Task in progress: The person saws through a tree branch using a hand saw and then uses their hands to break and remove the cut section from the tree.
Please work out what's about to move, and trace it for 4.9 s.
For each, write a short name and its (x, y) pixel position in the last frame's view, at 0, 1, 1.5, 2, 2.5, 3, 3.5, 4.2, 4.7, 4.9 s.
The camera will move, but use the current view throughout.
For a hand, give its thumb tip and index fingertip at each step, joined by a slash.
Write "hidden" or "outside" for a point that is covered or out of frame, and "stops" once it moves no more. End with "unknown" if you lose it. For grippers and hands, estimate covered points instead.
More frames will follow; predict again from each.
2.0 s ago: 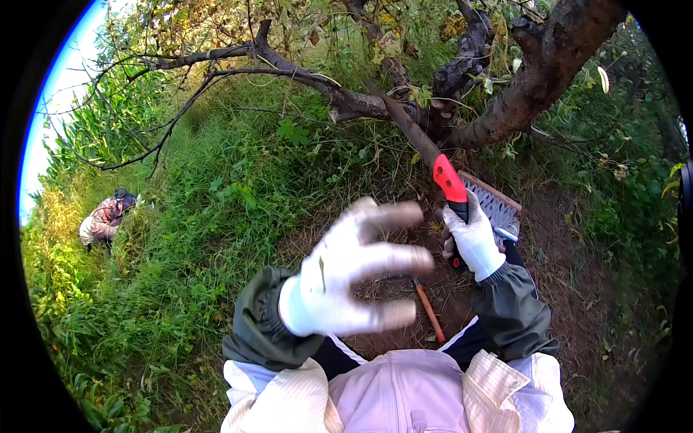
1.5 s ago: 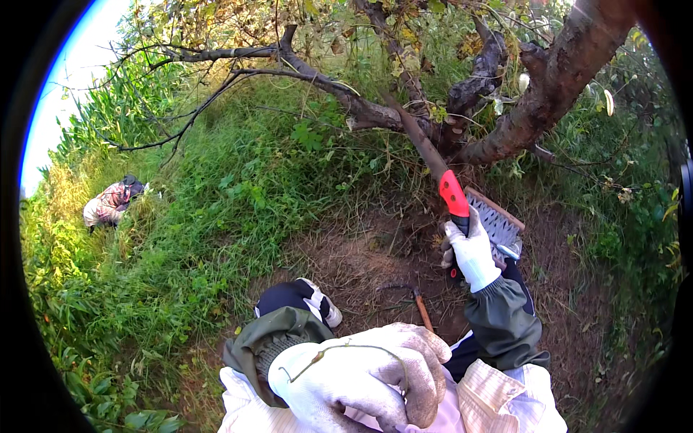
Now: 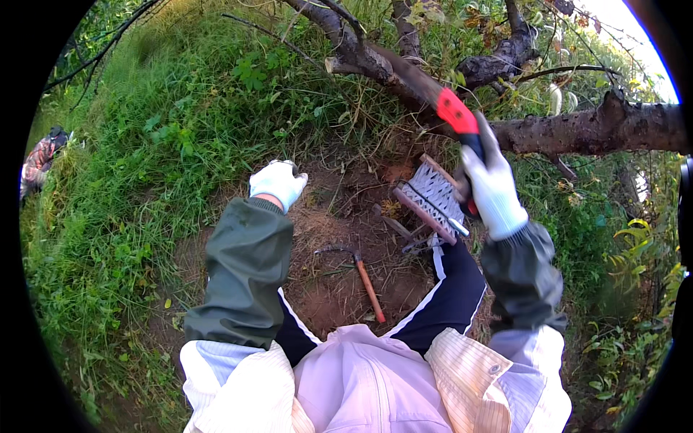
pruning saw with red and black handle: (445, 101) (461, 124) (472, 127) (456, 109) (456, 111) (462, 119) (469, 120) (446, 88) (432, 78) (456, 111)
left hand: (304, 175)/(291, 175) (312, 193)/(297, 194) (332, 200)/(315, 199) (338, 211)/(321, 207) (332, 206)/(316, 205) (326, 222)/(328, 202) (336, 234)/(333, 217) (346, 226)/(338, 218) (355, 221)/(345, 214) (331, 217)/(319, 210)
right hand: (466, 152)/(478, 118) (484, 177)/(498, 142) (499, 182)/(509, 146) (484, 162)/(494, 128) (483, 167)/(493, 129) (483, 165)/(494, 129) (494, 174)/(506, 137) (463, 132)/(476, 101) (444, 118)/(459, 90) (479, 162)/(493, 128)

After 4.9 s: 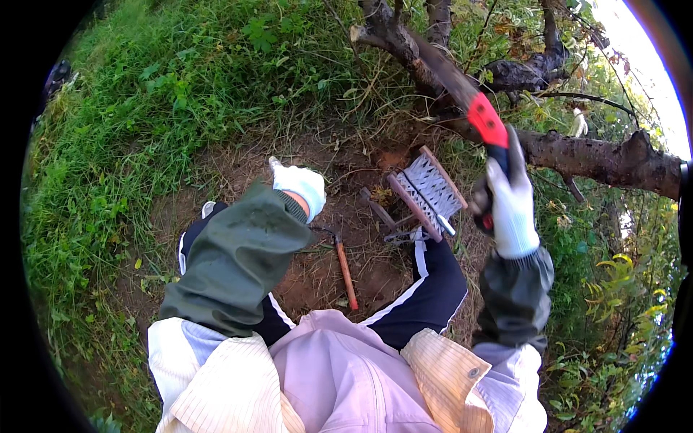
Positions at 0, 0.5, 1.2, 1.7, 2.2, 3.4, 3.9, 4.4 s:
pruning saw with red and black handle: (476, 106) (476, 93) (467, 77) (471, 85) (467, 82) (463, 86) (444, 57) (440, 54)
left hand: (321, 193)/(308, 183) (312, 199)/(301, 193) (339, 206)/(329, 198) (342, 209)/(332, 196) (334, 205)/(322, 192) (322, 202)/(310, 192) (325, 201)/(313, 190) (325, 197)/(313, 189)
right hand: (490, 162)/(509, 132) (492, 147)/(509, 117) (485, 130)/(499, 101) (487, 137)/(502, 108) (483, 136)/(497, 104) (472, 138)/(490, 109) (449, 100)/(467, 79) (449, 97)/(465, 74)

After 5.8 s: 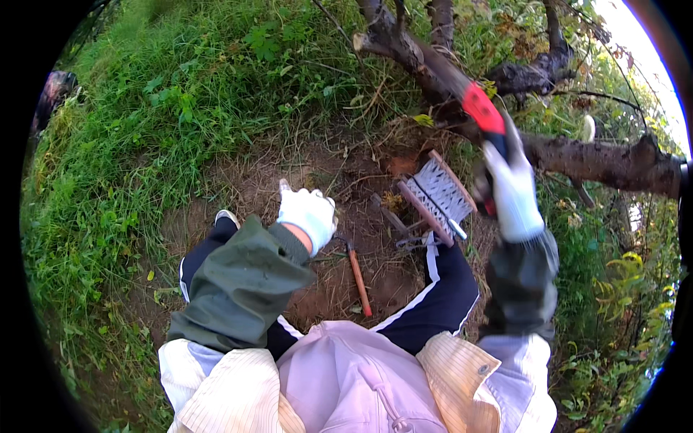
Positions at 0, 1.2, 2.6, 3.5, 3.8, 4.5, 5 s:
pruning saw with red and black handle: (472, 95) (462, 79) (470, 101) (480, 170) (456, 81) (486, 159) (466, 132)
left hand: (336, 218)/(326, 207) (321, 205)/(310, 194) (334, 219)/(328, 203) (320, 217)/(311, 201) (323, 209)/(314, 194) (328, 217)/(319, 201) (325, 214)/(314, 199)
right hand: (488, 150)/(503, 118) (457, 124)/(474, 100) (471, 154)/(483, 123) (477, 225)/(498, 185) (452, 127)/(468, 102) (491, 224)/(508, 183) (469, 196)/(490, 158)

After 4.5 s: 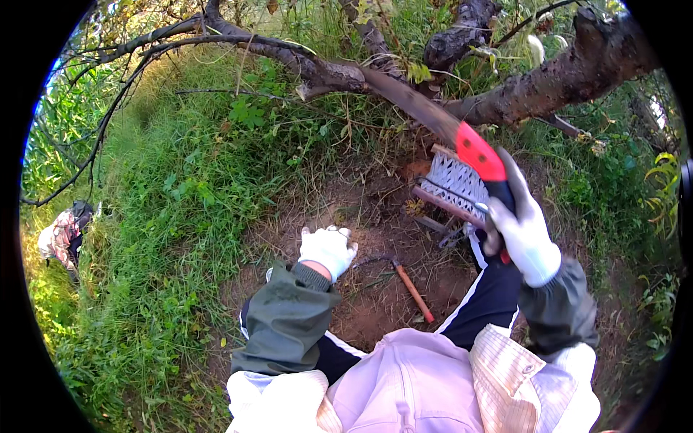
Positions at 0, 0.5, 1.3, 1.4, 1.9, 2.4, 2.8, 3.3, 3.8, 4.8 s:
pruning saw with red and black handle: (463, 137) (436, 120) (392, 100) (398, 96) (388, 87) (442, 137) (443, 136) (402, 84) (466, 148) (434, 116)
left hand: (357, 244)/(346, 232) (354, 243)/(342, 232) (408, 199)/(395, 176) (417, 185)/(402, 168) (432, 157)/(424, 150) (482, 221)/(462, 205) (495, 223)/(473, 212) (448, 158)/(437, 159) (519, 243)/(501, 228) (482, 210)/(452, 183)
right hand: (493, 199)/(498, 150) (464, 180)/(472, 134) (418, 182)/(429, 153) (428, 180)/(429, 156) (405, 133)/(419, 98) (442, 165)/(440, 121) (449, 157)/(445, 116) (399, 101)/(398, 76) (475, 170)/(468, 125) (438, 144)/(436, 107)

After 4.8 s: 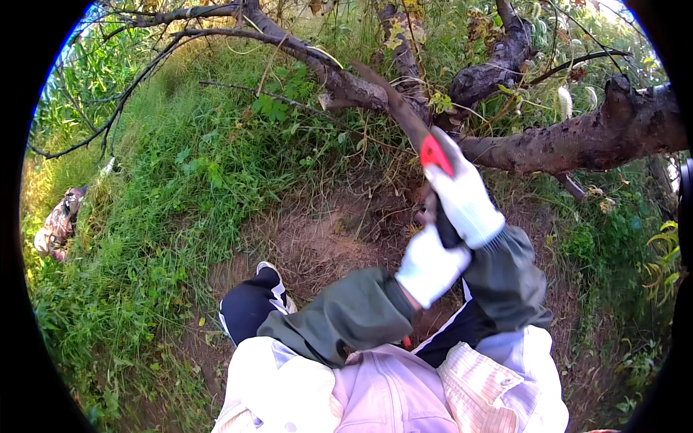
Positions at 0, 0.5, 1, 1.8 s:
pruning saw with red and black handle: (430, 147) (423, 138) (394, 109) (409, 100)
left hand: (463, 249)/(438, 216) (457, 237)/(441, 215) (428, 189)/(422, 181) (357, 242)/(341, 225)
right hand: (428, 177)/(434, 138) (422, 160)/(426, 125) (392, 124)/(399, 99) (419, 131)/(432, 99)

